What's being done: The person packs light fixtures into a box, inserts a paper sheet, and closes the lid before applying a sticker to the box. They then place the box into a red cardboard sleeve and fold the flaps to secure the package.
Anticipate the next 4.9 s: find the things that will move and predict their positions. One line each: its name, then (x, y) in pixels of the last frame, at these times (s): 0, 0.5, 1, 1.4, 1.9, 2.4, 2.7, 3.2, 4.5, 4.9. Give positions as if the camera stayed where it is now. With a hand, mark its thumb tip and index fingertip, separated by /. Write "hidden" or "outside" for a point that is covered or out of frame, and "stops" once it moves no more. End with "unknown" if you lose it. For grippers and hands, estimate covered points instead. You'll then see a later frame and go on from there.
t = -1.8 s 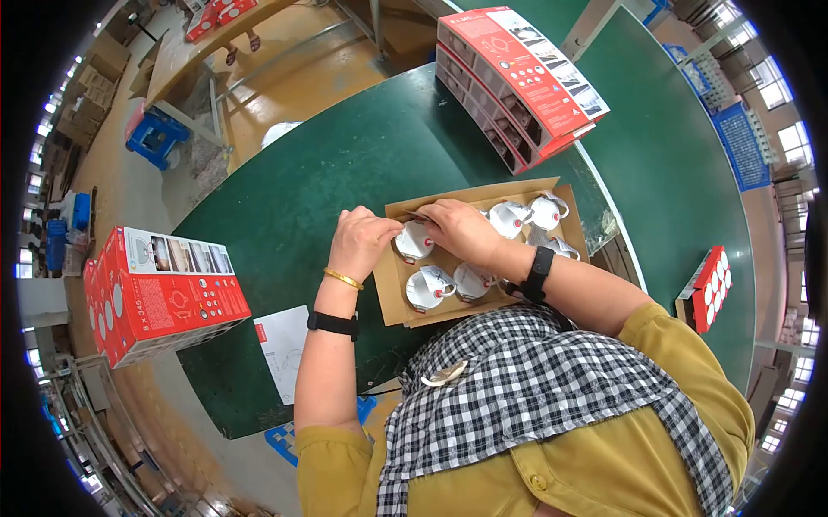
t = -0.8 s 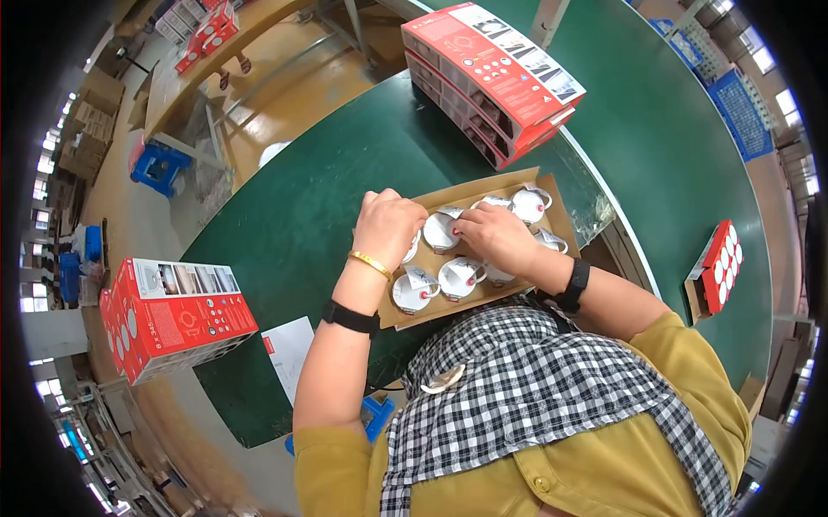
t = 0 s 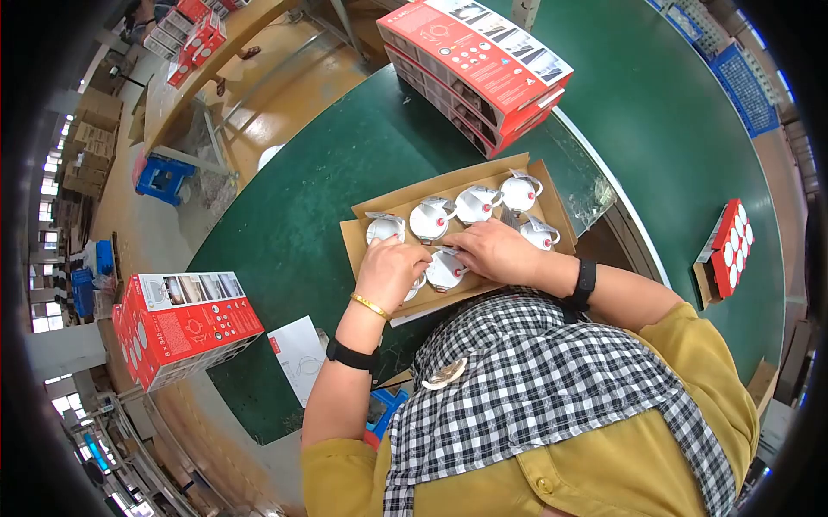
left hand: (426, 267)/(426, 263) (454, 203)/(457, 199) (460, 206)/(460, 201) (460, 206)/(460, 201) (460, 204)/(461, 199) (476, 249)/(475, 242) (478, 252)/(475, 246) (501, 203)/(500, 198) (532, 201)/(532, 195) (529, 238)/(530, 231)
right hand: (459, 265)/(451, 246) (500, 213)/(485, 198) unknown

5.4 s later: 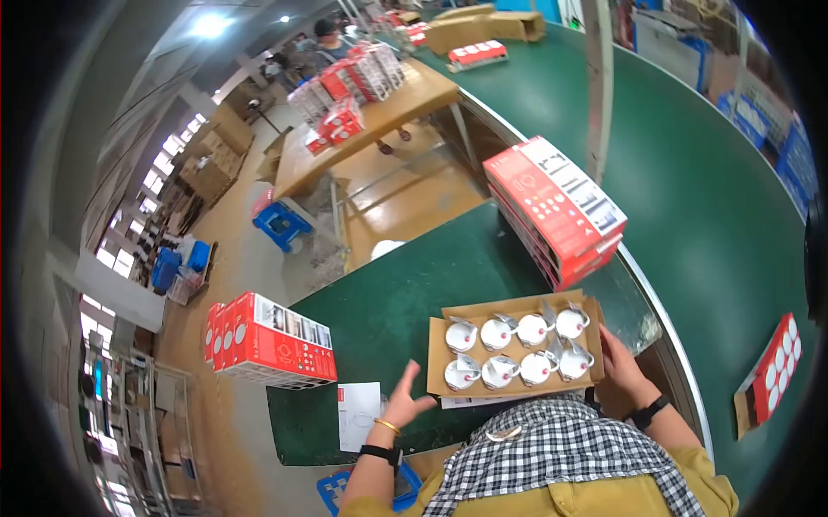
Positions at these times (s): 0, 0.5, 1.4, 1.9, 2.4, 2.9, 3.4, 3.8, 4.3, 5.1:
red cardboard tray of eight white light fixtures: (516, 348) (527, 348) (527, 342) (527, 354) (607, 371) (605, 381) (612, 387) (631, 366) (616, 349) (600, 361)
red XANLITE product box with window: (472, 401) (472, 401) hidden hidden (496, 351) (465, 345) (468, 330) (464, 334) (440, 342) (470, 356)
left hand: (435, 398)/(413, 359) (463, 406)/(444, 375) (454, 341)/(449, 346) (464, 338)/(459, 350) (500, 311)/(497, 305) (430, 361)/(426, 325) (493, 386)/(488, 352) (510, 382)/(520, 350) (475, 387)/(470, 374) (506, 412)/(502, 399)
right hand: (600, 353)/(598, 325) (588, 373)/(589, 338) (600, 329)/(602, 331) (583, 332)/(581, 329) (668, 354)/(657, 358) (668, 377)/(652, 378) (673, 395)/(658, 398) (692, 363)/(684, 370) (681, 328)/(671, 336) (657, 330)/(645, 339)

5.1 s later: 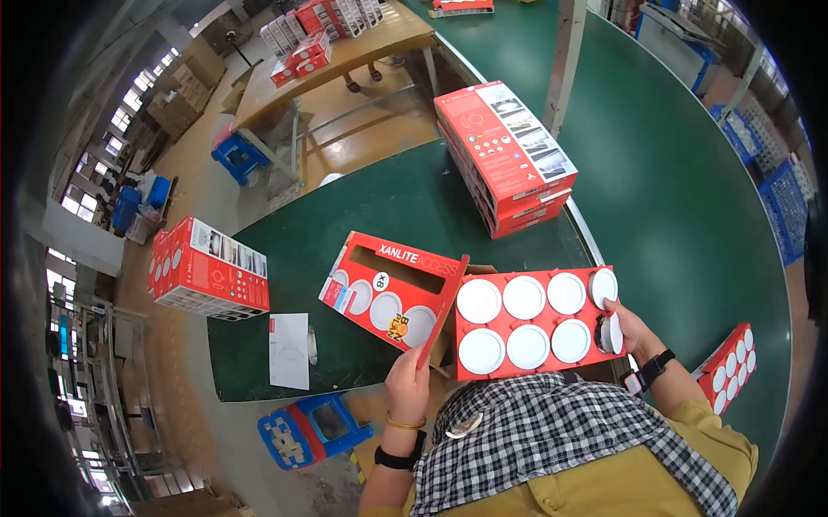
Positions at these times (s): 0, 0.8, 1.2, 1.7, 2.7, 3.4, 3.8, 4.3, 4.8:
red cardboard tray of eight white light fixtures: (538, 322) (536, 301) (534, 293) (501, 300) (494, 309) (503, 302) (510, 293) (507, 299) (504, 298)
red XANLITE product box with window: (391, 292) (399, 292) (391, 286) (423, 291) (439, 290) (442, 290) (447, 277) (443, 280) (437, 282)
left hand: (424, 358)/(421, 344) (455, 347)/(448, 327) (444, 326)/(441, 313) (476, 341)/(474, 327) (486, 347)/(488, 340) (490, 343)/(493, 339) (493, 335)/(494, 326) (493, 325)/(496, 317) (486, 324)/(487, 324)
right hand: (603, 300)/(589, 307) (607, 293)/(594, 300) (602, 280)/(590, 291) (566, 289)/(554, 295) (540, 273)/(547, 275) (524, 313)/(533, 296) (552, 323)/(573, 281) (533, 338)/(519, 315) (522, 354)/(515, 330)

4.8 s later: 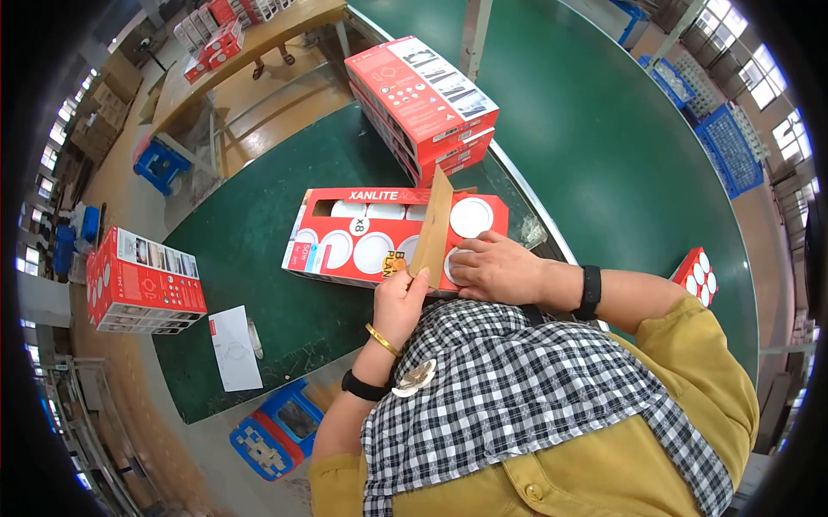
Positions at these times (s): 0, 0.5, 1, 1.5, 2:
red cardboard tray of eight white light fixtures: (437, 242) (434, 239) (437, 245) (363, 252) (296, 201)
red XANLITE product box with window: (362, 237) (361, 234) (360, 239) (354, 214) (324, 209)
left hand: (423, 271)/(425, 274) (419, 275)/(421, 273) (422, 279)/(421, 278) (273, 216)/(293, 197) (218, 185)/(220, 167)
right hand: (469, 298)/(456, 274) (500, 271)/(474, 259) (503, 268)/(480, 246) (410, 261)/(356, 217) (317, 203)/(288, 174)

